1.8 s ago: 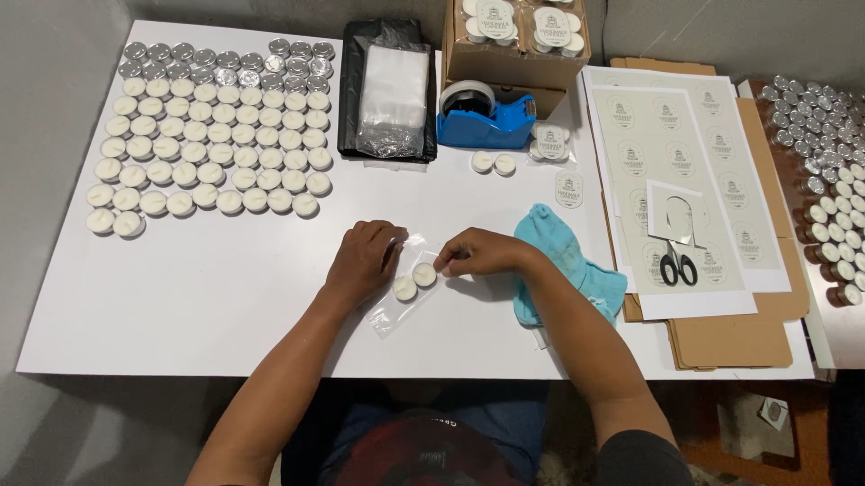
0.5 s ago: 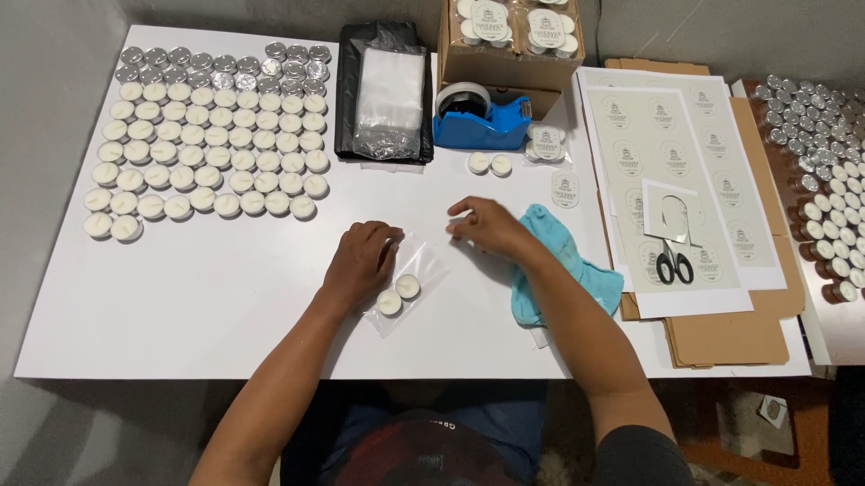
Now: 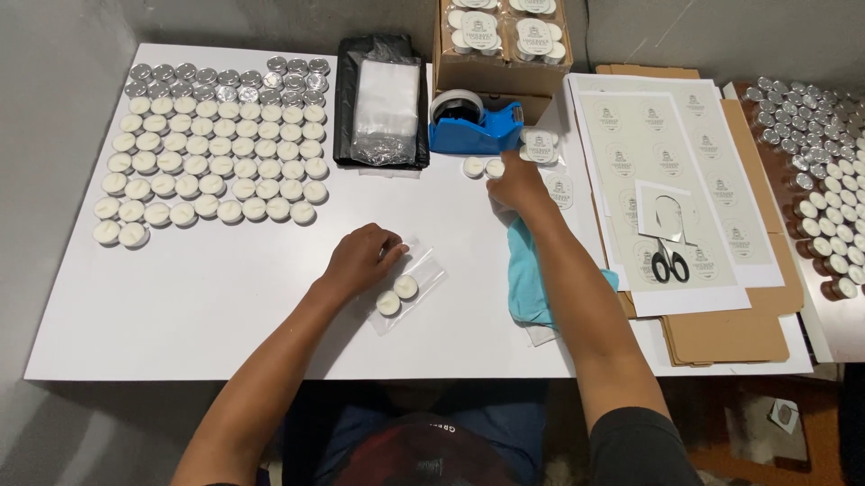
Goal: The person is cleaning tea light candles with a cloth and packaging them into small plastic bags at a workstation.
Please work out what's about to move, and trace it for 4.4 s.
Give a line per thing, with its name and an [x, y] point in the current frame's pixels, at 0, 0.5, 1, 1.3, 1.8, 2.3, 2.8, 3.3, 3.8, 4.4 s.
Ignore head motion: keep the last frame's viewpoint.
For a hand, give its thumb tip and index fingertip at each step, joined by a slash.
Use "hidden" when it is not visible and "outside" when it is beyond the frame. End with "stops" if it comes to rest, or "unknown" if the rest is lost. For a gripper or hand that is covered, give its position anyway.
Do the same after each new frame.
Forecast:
white tea light candle: [495, 167] [470, 214] [424, 257] [414, 267] [393, 273] [381, 282] stops
white tea light candle: [474, 166] [474, 166] [474, 166] [474, 166] [474, 166] [474, 166] [475, 167] [460, 192] [438, 251] [426, 256]
right hand: [493, 185]/[505, 159] [474, 229]/[474, 203] [438, 267]/[425, 246] [444, 255]/[424, 239] [439, 268]/[416, 232] [431, 275]/[402, 228] [481, 183]/[494, 166] [460, 206]/[466, 187] [448, 265]/[437, 245] [448, 258]/[429, 235]

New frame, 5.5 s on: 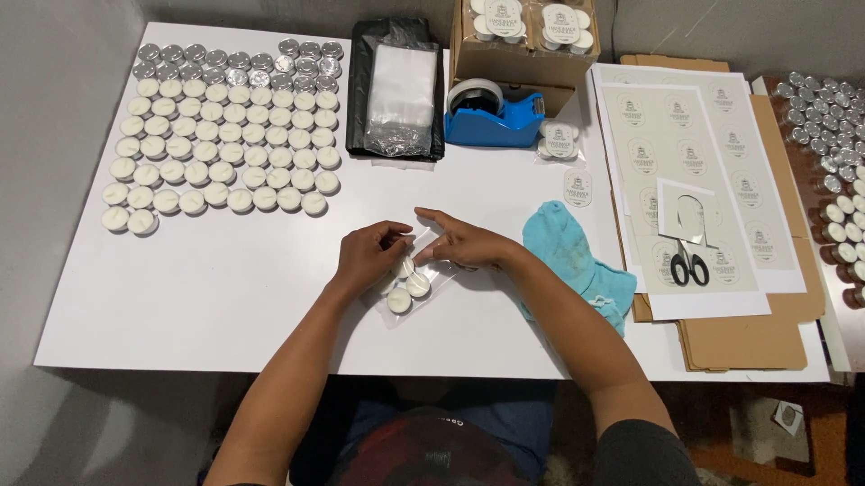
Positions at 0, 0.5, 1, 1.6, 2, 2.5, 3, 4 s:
small clear plastic bag: [408, 279] [418, 268] [431, 265] [425, 267] [425, 267] [424, 267] [422, 269] [419, 274]
white tea light candle: [399, 301] [411, 291] [443, 288] [442, 288] [438, 290] [433, 289] [430, 292] [421, 300]
white tea light candle: [418, 285] [427, 274] [449, 265] [443, 264] [440, 265] [436, 266] [435, 270] [437, 277]
white tea light candle: [387, 285] [395, 279] [419, 282] [418, 287] [414, 288] [408, 288] [406, 290] [398, 292]
white tea light candle: [404, 267] [409, 259] [423, 258] [419, 262] [416, 263] [413, 264] [409, 267] hidden
oval printed paper label: [577, 188] [577, 188] [574, 186] [570, 185] [469, 183] [427, 230] [426, 247] [420, 271]
right hand: [428, 254]/[417, 216] [463, 250]/[457, 201] [558, 180]/[558, 167] [567, 190]/[587, 179] [475, 174]/[471, 154] [437, 210]/[433, 205] [432, 233]/[431, 223] [432, 254]/[430, 244]

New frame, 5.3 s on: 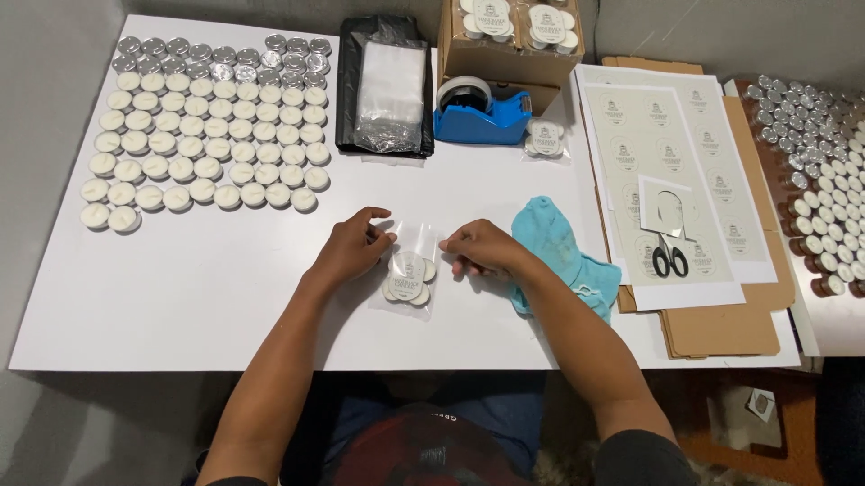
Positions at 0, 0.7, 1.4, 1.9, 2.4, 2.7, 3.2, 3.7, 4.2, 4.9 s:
small clear plastic bag: [408, 270] [407, 273] [427, 219] [423, 225] [426, 229] [428, 222] [429, 253] [428, 268] stops
white tea light candle: [419, 296] [418, 296] hidden hidden hidden hidden hidden [437, 255] stops
white tea light candle: [392, 290] [391, 291] hidden hidden hidden hidden hidden [415, 257] [416, 253] hidden
left hand: [386, 238]/[387, 217] [382, 246]/[379, 248] [398, 225]/[396, 225] [395, 221]/[393, 223] [396, 218]/[386, 208] [399, 211]/[396, 205] [398, 266]/[407, 255] [402, 287]/[404, 281] [423, 267]/[420, 255] [420, 268]/[422, 253]
right hand: [445, 248]/[446, 251] [437, 260]/[435, 259] [459, 216]/[459, 212] [453, 216]/[452, 210] [457, 215]/[458, 209] [457, 211]/[468, 191] [458, 262]/[452, 253] [455, 286]/[447, 277] [455, 279]/[449, 270] [456, 272]/[455, 262]

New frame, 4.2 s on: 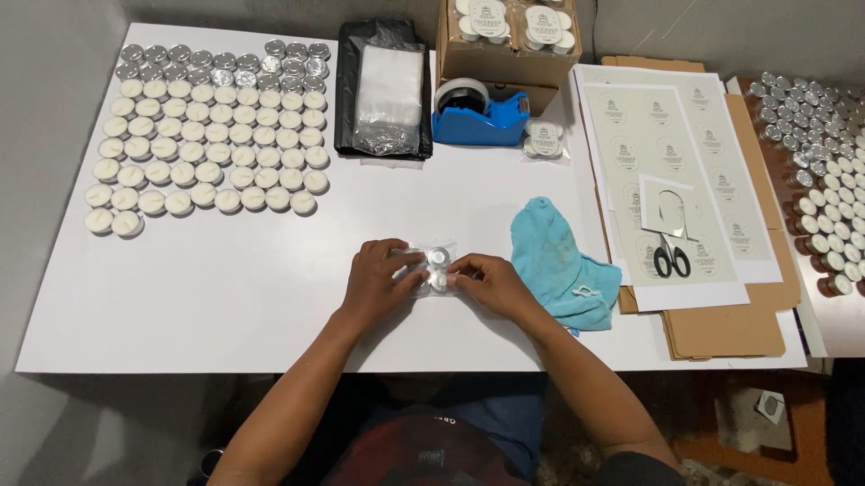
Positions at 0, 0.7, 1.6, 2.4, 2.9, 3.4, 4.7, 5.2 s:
piece of clear tape: hidden hidden hidden hidden [520, 100] [529, 107] [416, 258] [415, 260]
right hand: [454, 283]/[448, 273] [455, 275]/[455, 265] [487, 210]/[481, 203] [513, 96]/[511, 101] [525, 95]/[521, 104] [539, 102]/[539, 111] [442, 260]/[403, 238] [434, 262]/[402, 243]

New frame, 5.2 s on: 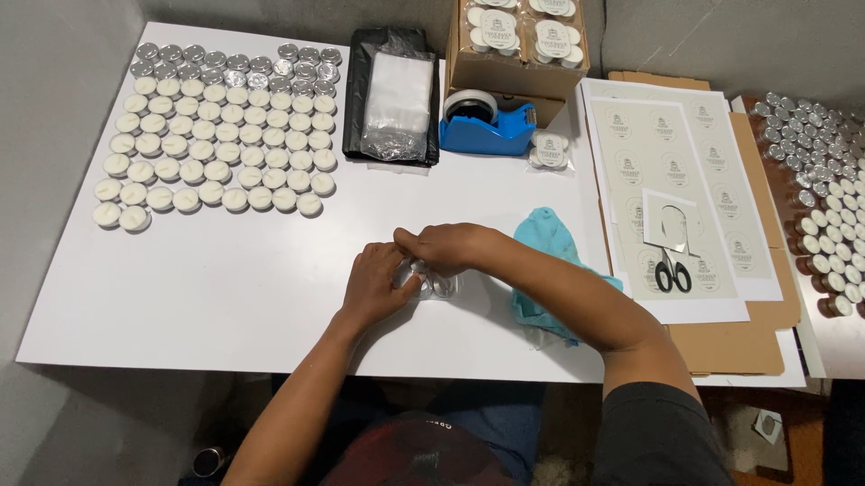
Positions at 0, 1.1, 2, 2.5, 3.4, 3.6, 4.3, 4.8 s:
small clear plastic bag: [431, 279] [432, 272] [436, 233] [498, 188] [555, 190] stops
oval printed paper label: hidden hidden hidden [499, 186] [556, 189] stops
black-handled scissors: [669, 263] [669, 263] [669, 263] [669, 263] [669, 263] [669, 263] [681, 253] [699, 266]
left hand: [420, 277]/[412, 266] [422, 277]/[422, 257] [419, 242]/[407, 244] [411, 231]/[409, 219] [394, 235]/[394, 226] [393, 237]/[394, 227] [359, 217]/[364, 208] [357, 216]/[358, 204]
right hand: [438, 269]/[406, 249] [439, 309]/[429, 273] [457, 247]/[449, 232] [516, 191]/[513, 183] [574, 190]/[585, 185] [577, 187]/[592, 182] [658, 252]/[690, 249] [695, 282]/[701, 282]

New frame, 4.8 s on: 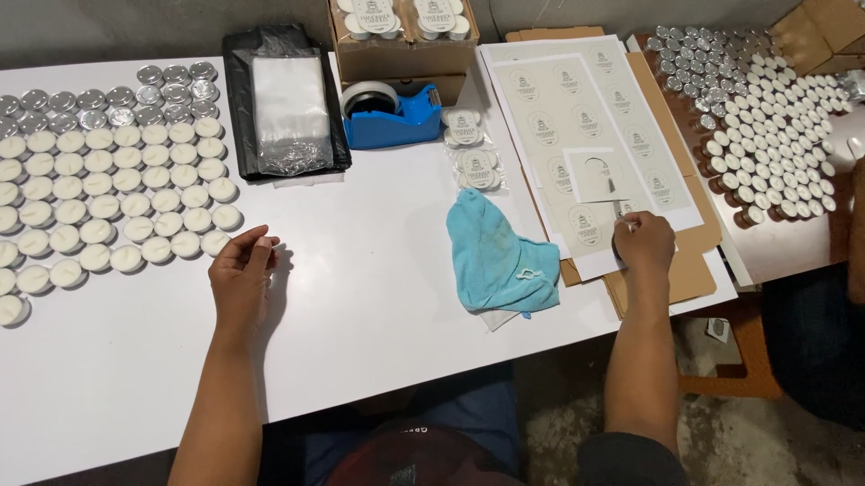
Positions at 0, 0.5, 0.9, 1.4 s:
black-handled scissors: [619, 212] [637, 225] [662, 243] [594, 247]
paper scrap with oval cutout: [593, 174] [622, 186] stops
right hand: [621, 225]/[627, 223] [638, 233]/[648, 231] [646, 253]/[675, 245] [563, 270]/[597, 245]

